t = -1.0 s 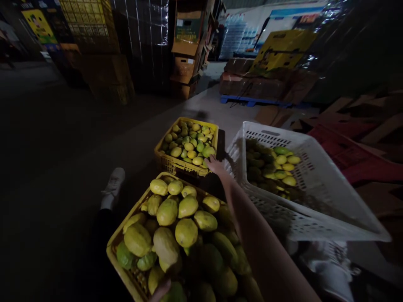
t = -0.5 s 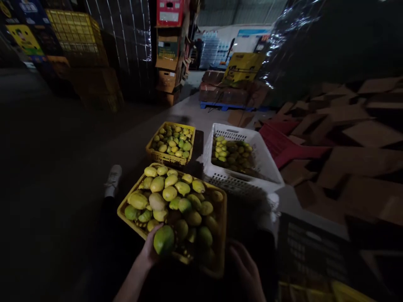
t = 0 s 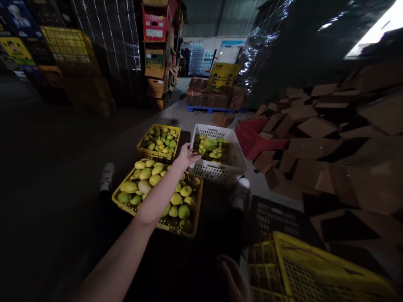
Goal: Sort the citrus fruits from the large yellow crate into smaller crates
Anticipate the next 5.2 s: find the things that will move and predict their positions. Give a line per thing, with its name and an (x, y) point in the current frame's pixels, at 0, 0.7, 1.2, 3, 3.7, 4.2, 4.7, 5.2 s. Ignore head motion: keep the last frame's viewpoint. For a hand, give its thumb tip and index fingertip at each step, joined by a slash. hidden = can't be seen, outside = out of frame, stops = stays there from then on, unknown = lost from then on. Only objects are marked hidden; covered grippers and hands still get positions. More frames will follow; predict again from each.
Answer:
green citrus fruit with yellow patch: hidden hidden (178, 199) (170, 219) (163, 226) (168, 224) (168, 227) (164, 242)
dull yellow-green citrus fruit: hidden hidden hidden (140, 220) (139, 222) (141, 224) (139, 224) (137, 240)
left hand: (191, 146)/(195, 148) (153, 231)/(152, 213) (151, 235)/(152, 214) (134, 202)/(141, 206) (133, 205)/(141, 207) (135, 211)/(143, 207) (134, 212)/(143, 208) (136, 220)/(145, 227)
right hand: (223, 259)/(219, 255) (170, 201)/(172, 193) (171, 199)/(178, 197) (167, 223)/(172, 209) (157, 233)/(168, 214) (167, 223)/(167, 218) (175, 217)/(164, 215) (175, 225)/(159, 230)

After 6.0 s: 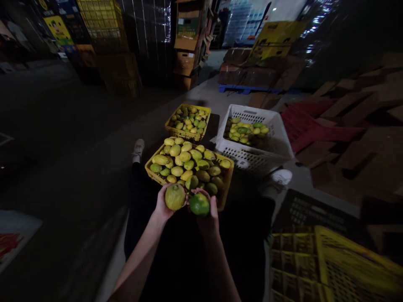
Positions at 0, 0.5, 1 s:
green citrus fruit with yellow patch: (199, 205) (198, 195) (181, 190)
dull yellow-green citrus fruit: (175, 197) (175, 196) (177, 210)
right hand: (211, 194)/(197, 191) (197, 193)/(200, 185) (170, 216)/(182, 199)

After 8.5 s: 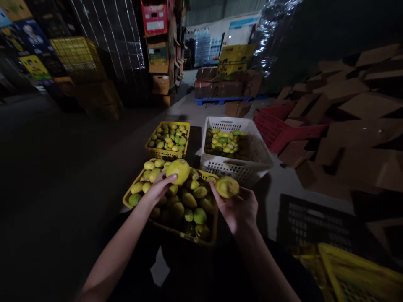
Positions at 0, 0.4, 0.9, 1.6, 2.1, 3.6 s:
knobbly yellow lemon: (227, 187) (185, 180) (172, 173) (180, 178) (189, 179) (182, 175)
smooth greenish-yellow lemon: (178, 172) (151, 175) (143, 178) (154, 174) (162, 177) (154, 170)
left hand: (178, 173)/(179, 169) (141, 166)/(157, 168) (133, 170)/(146, 166) (146, 168)/(154, 163) (154, 168)/(164, 165) (145, 166)/(158, 162)
right hand: (236, 186)/(231, 178) (190, 173)/(183, 175) (174, 170)/(170, 170) (181, 168)/(177, 170) (195, 164)/(188, 166) (185, 163)/(182, 165)

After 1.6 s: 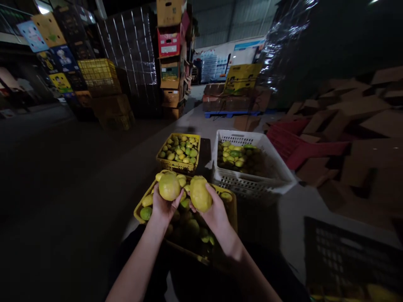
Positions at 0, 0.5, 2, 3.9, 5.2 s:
knobbly yellow lemon: (200, 194) (210, 196) (201, 190) hidden hidden
smooth greenish-yellow lemon: (169, 187) (178, 191) (170, 183) (153, 195) (216, 210)
left hand: (161, 181)/(169, 175) (170, 181)/(180, 179) (161, 178)/(174, 175) (147, 190)/(147, 187) (211, 185)/(216, 187)
right hand: (202, 183)/(197, 185) (216, 180)/(208, 182) (205, 179)/(201, 180) unknown

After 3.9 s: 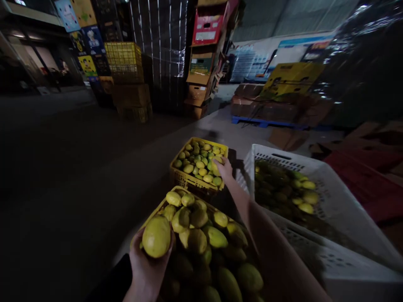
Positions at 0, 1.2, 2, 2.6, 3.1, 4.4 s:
smooth greenish-yellow lemon: (157, 236) (258, 300) hidden hidden hidden hidden
bright yellow lemon: hidden hidden hidden (190, 235) (158, 247) (213, 254)
bright green citrus fruit: hidden outside outside hidden hidden (296, 295)
left hand: (150, 227)/(151, 216) (254, 249)/(260, 252) (168, 232)/(164, 231) (206, 256)/(201, 232) (155, 229)/(176, 234) (209, 239)/(218, 224)

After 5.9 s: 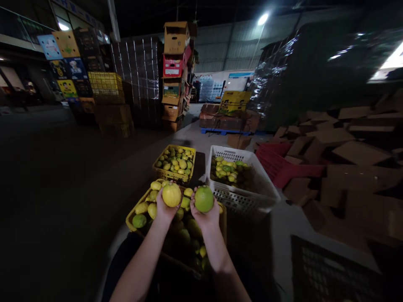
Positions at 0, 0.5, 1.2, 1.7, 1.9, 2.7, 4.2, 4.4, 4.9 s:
bright yellow lemon: (172, 195) (177, 189) (173, 198) (173, 214) (173, 210) (174, 180) (170, 190) (167, 191) (143, 198)
bright green citrus fruit: (204, 199) (204, 193) (206, 203) (206, 216) (206, 212) (204, 195) (199, 193) (198, 196) (187, 230)
left hand: (167, 186)/(170, 179) (169, 186)/(174, 181) (172, 184)/(174, 186) (177, 191)/(174, 202) (176, 188)/(175, 198) (165, 181)/(175, 175) (181, 199)/(171, 179) (163, 182)/(169, 182) (137, 189)/(142, 184)
right hand: (207, 192)/(203, 187) (212, 189)/(209, 184) (209, 190)/(204, 192) (208, 198)/(204, 205) (207, 196)/(202, 200) (208, 189)/(201, 185) (188, 198)/(203, 186) (200, 192)/(199, 184) (188, 216)/(185, 219)

